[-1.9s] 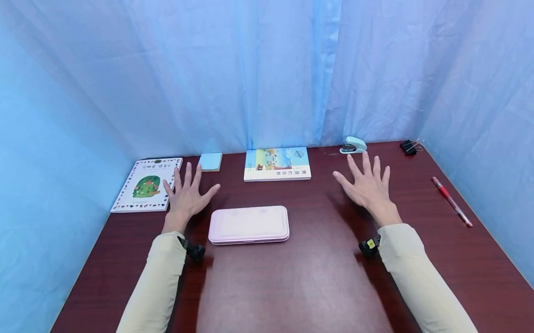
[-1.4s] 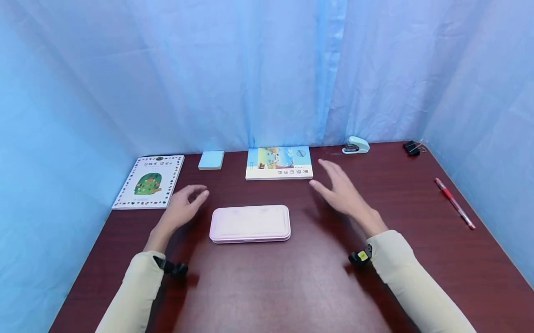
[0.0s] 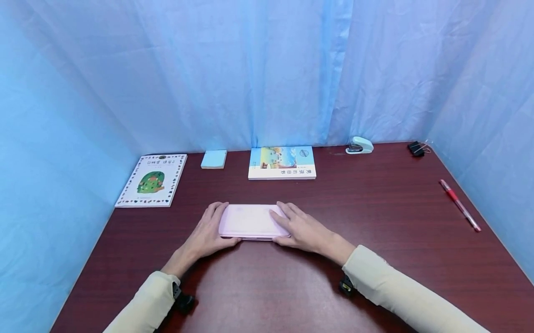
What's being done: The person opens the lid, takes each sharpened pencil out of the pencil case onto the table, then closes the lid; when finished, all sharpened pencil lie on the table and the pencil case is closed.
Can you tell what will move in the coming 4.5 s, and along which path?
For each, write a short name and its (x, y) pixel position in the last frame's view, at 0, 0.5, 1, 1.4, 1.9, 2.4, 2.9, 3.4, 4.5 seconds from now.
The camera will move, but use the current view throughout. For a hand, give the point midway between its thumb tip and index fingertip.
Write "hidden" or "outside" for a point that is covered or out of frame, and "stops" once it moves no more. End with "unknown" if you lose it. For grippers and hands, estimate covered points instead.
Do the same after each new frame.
pink pencil case: (256, 222) (256, 222) (256, 222) (256, 222) (257, 221) (258, 220) (255, 221) (258, 212) (257, 211)
teal pencil: hidden hidden hidden hidden hidden hidden hidden (257, 217) (269, 212)
right hand: (276, 223) (276, 224) (275, 225) (275, 226) (275, 224) (273, 224) (276, 219) (294, 175) (286, 213)

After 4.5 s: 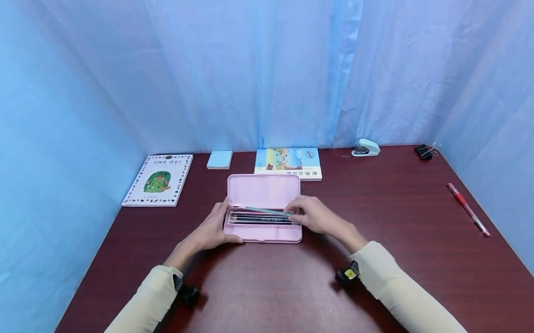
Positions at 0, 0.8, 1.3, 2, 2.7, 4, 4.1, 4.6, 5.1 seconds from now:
teal pencil: (275, 213) (349, 197) stops
pink pencil with dark end: hidden hidden hidden hidden (263, 216) (351, 205) stops
right hand: (292, 214) (365, 198) (366, 195) (291, 213) (286, 217) (371, 202) (362, 199) (287, 218) (285, 218)

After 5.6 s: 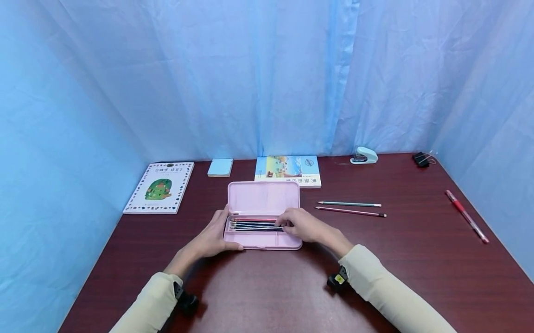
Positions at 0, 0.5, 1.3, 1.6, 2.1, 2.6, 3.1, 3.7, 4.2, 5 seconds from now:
black pencil with white eraser: (264, 227) (311, 220) (355, 220) stops
dark blue pencil with white eraser: hidden (263, 229) (263, 229) (263, 229) (263, 229) (263, 230) (264, 230) (340, 226) (357, 226) (359, 225)
right hand: (284, 226) (327, 219) (375, 219) (375, 218) (335, 211) (286, 229) (287, 228) (363, 227) (378, 226) (311, 222)

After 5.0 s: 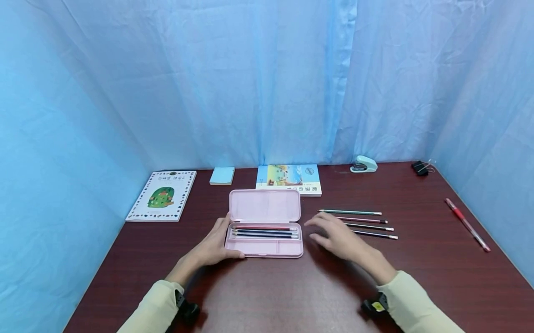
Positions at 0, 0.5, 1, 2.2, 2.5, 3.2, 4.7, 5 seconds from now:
dark blue pencil with white eraser: hidden (263, 236) (264, 237) (345, 242) (361, 243) stops
blue pencil with white eraser: hidden hidden hidden (264, 235) (264, 235) (264, 235) (302, 233) (347, 247)
right hand: (312, 229) (285, 235) (284, 236) (364, 242) (382, 243) (349, 229) (320, 233) (364, 246)

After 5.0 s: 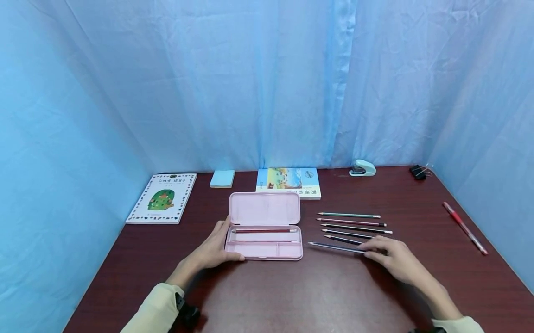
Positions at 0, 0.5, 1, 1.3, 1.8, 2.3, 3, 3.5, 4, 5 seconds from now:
blue pencil with white eraser: (346, 250) (366, 252) stops
pink pencil with white eraser: (264, 241) (264, 241) (264, 241) (264, 241) (264, 241) (264, 241) (284, 234) (351, 252) (369, 262) (371, 262)
right hand: (364, 248) (384, 253) (382, 251) (361, 240) (295, 236) (284, 239) (304, 234) (371, 253) (389, 264) (342, 244)

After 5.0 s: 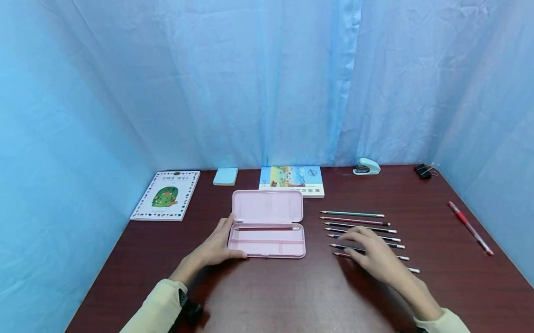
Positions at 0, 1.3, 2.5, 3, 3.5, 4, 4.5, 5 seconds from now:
red pencil with white eraser: (267, 228) (265, 238) (343, 251) (376, 270) stops
right hand: (345, 243) (283, 236) (361, 253) (394, 272) (396, 273) (397, 274) (380, 258) (322, 221)

